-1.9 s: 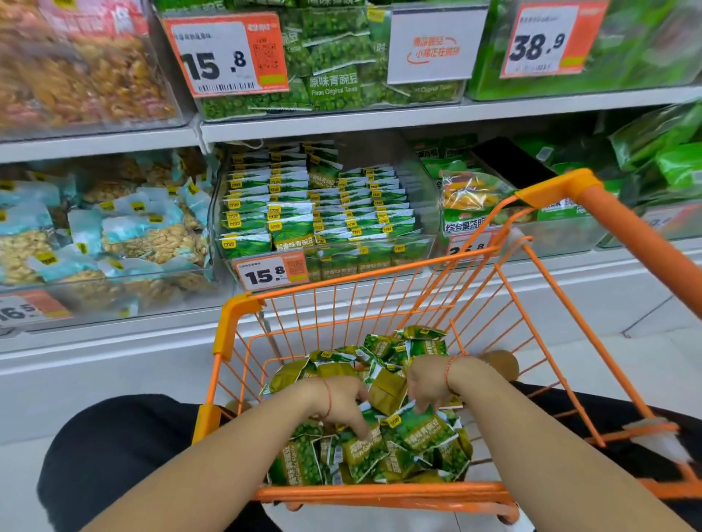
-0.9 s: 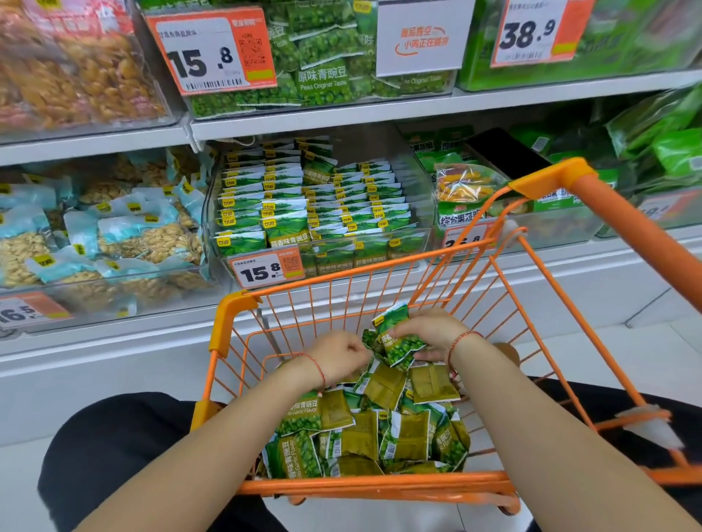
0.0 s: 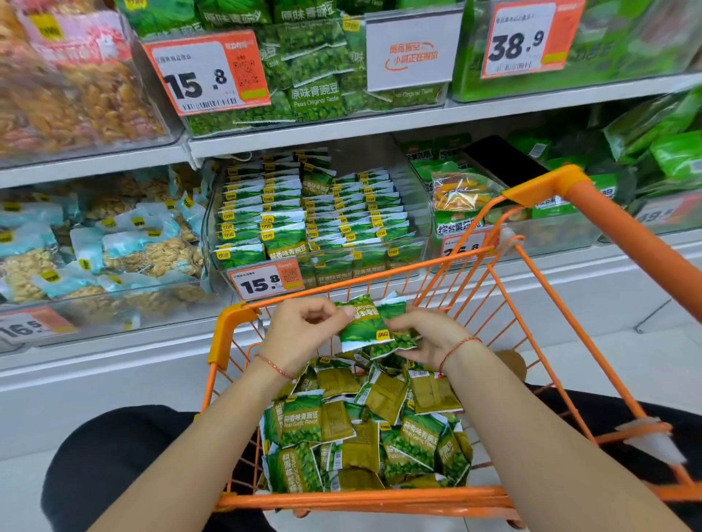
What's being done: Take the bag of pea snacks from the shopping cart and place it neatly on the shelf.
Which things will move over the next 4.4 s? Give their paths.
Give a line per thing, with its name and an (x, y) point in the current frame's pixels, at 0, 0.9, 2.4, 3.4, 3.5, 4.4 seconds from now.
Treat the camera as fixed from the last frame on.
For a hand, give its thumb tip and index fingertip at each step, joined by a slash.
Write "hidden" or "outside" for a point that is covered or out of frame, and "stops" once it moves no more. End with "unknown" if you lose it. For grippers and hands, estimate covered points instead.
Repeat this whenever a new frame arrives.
green pea snack packets: (378, 328) (356, 327) (350, 229) (322, 169) (324, 171) (325, 186)
left hand: (352, 310)/(345, 331) (339, 318)/(347, 297) (278, 224)/(275, 210) (259, 224)/(267, 216) (260, 224)/(268, 217) (261, 228)/(269, 224)
right hand: (380, 322)/(391, 306) (361, 324)/(377, 316) (330, 224)/(360, 196) (322, 154)/(321, 153) (321, 157)/(321, 156) (313, 194)/(327, 176)

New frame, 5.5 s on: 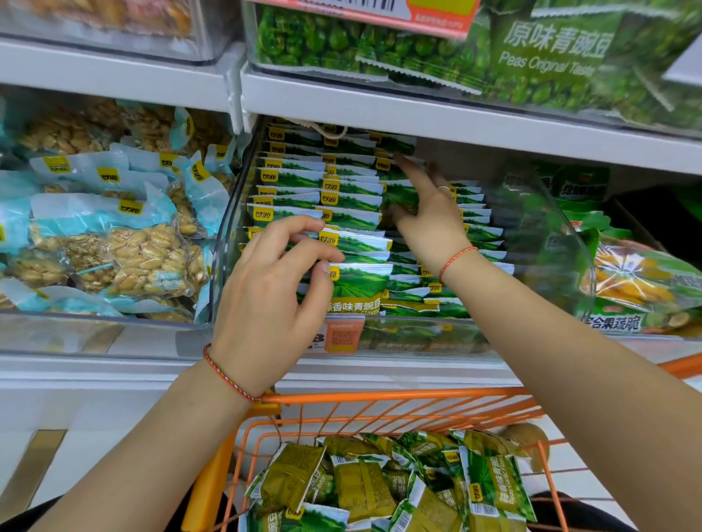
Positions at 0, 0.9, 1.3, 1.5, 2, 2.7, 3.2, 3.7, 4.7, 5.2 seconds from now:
green pea snack packets: (399, 186) (403, 202) stops
green pea snack packets: hidden hidden hidden (406, 517) (443, 527) (506, 498) (489, 507) (504, 485) (462, 484) (540, 466)
left hand: (321, 258)/(332, 256) outside/(320, 518) outside/(337, 531) (382, 523)/(376, 443) (438, 528)/(414, 454) (497, 475)/(466, 407) outside/(380, 528) (418, 530)/(424, 505) (435, 456)/(424, 443) (507, 418)/(451, 417)
right hand: (397, 204)/(397, 149) outside outside/(407, 477) (429, 526)/(447, 521) (468, 442)/(459, 452) (478, 464)/(482, 411) (465, 480)/(468, 447) (496, 452)/(513, 406) (479, 471)/(478, 414) (517, 448)/(504, 349)

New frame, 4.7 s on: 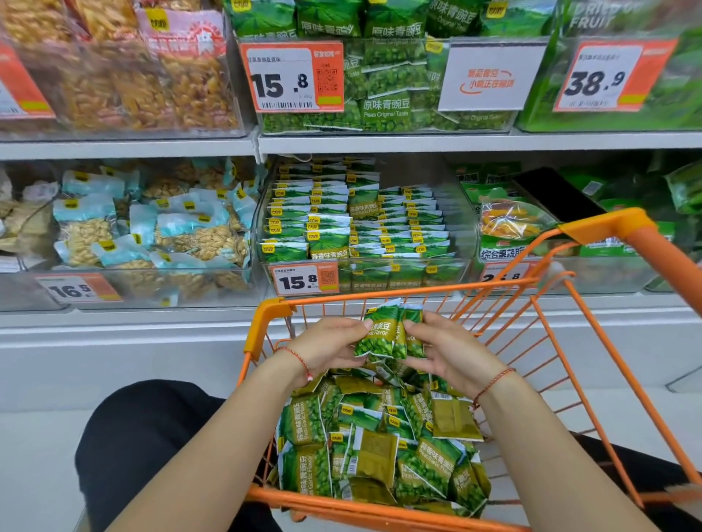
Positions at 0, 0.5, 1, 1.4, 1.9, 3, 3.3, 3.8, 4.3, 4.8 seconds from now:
green pea snack packets: (391, 332) (399, 284) (385, 213) (365, 200) (369, 207) (367, 215) stops
left hand: (377, 323)/(379, 330) (388, 270)/(376, 290) (296, 220)/(305, 210) (283, 217)/(273, 185) (281, 216)/(270, 179) (281, 221)/(277, 185) (283, 223)/(280, 186) (329, 268)/(343, 268) (352, 405)/(363, 364) (349, 376)/(354, 360)
right hand: (399, 324)/(415, 314) (382, 271)/(407, 257) (369, 217)/(398, 201) (347, 206)/(377, 191) (361, 216)/(385, 203) (374, 185)/(386, 196) (375, 185)/(381, 192) (407, 188)/(397, 188) (448, 356)/(447, 360) (460, 364)/(447, 341)

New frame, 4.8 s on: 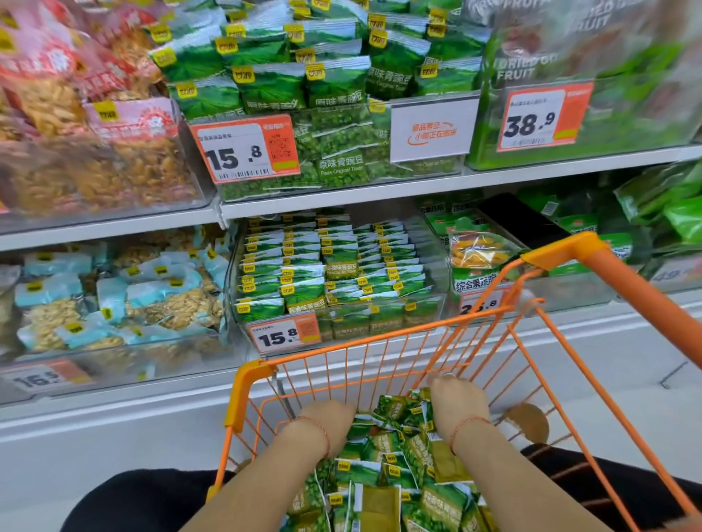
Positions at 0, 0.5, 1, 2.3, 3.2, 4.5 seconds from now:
green pea snack packets: hidden (370, 375) (370, 368) (370, 378) (369, 386) (345, 297)
left hand: (341, 429)/(345, 409) (362, 393)/(356, 368) (370, 379)/(353, 363) (364, 370)/(362, 365) (343, 364)/(353, 380) (320, 287)/(332, 279)
right hand: (451, 401)/(436, 377) (407, 359)/(404, 366) (399, 363)/(426, 344) (365, 382)/(377, 340) (383, 366)/(402, 357) (328, 292)/(353, 281)

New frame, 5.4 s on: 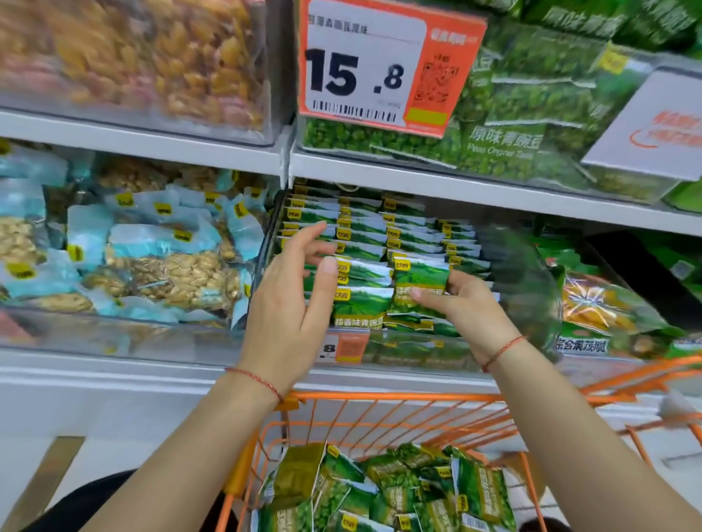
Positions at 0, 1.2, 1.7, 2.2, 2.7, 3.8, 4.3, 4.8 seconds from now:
green pea snack packets: (419, 285) (416, 294) (425, 303) stops
green pea snack packets: hidden hidden hidden hidden (411, 481) (450, 424) (454, 427) (457, 395)
left hand: (331, 257)/(329, 220) (332, 267)/(333, 229) (366, 471)/(348, 454) (373, 500)/(374, 476) (401, 477)/(384, 486) (409, 422)/(443, 404) (434, 437)/(436, 405) (483, 419)/(486, 381)
right hand: (401, 280)/(424, 267) (410, 300)/(449, 248) (437, 414)/(451, 433) (477, 517)/(468, 445) (454, 491)/(445, 452) (489, 417)/(473, 407) (476, 424)/(455, 390) (473, 380)/(481, 353)

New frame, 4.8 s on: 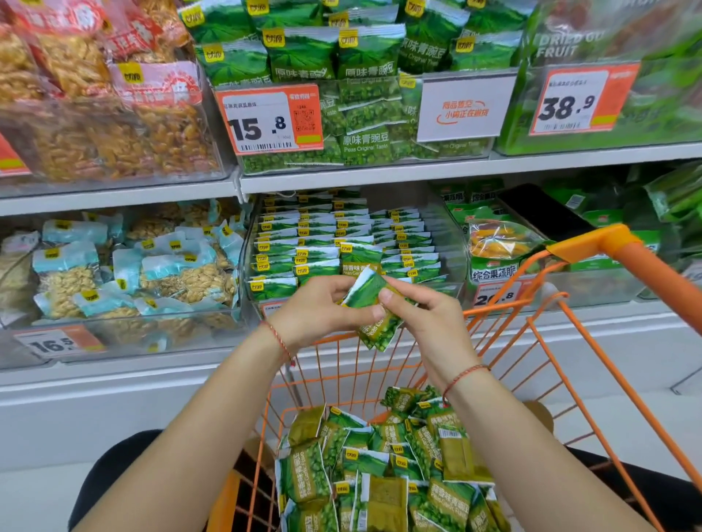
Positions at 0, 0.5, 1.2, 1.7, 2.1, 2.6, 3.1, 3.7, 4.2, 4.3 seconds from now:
green pea snack packets: (373, 307) (367, 267) (369, 277) (372, 270) (376, 268) (373, 268) (367, 270) (359, 273) stops
left hand: (386, 314)/(388, 292) (367, 269)/(367, 236) (362, 269)/(355, 234) (385, 276)/(359, 231) (385, 278)/(371, 242) (385, 271)/(368, 239) (387, 273)/(371, 231) (374, 429)/(381, 423) (378, 475)/(373, 463) (379, 458)/(375, 449)
right hand: (378, 292)/(379, 275) (396, 232)/(394, 276) (377, 226)/(373, 259) (386, 222)/(380, 249) (381, 215)/(374, 232) (373, 203)/(369, 221) (419, 214)/(403, 227) (450, 453)/(452, 433) (457, 459)/(452, 444) (448, 451)/(452, 434)

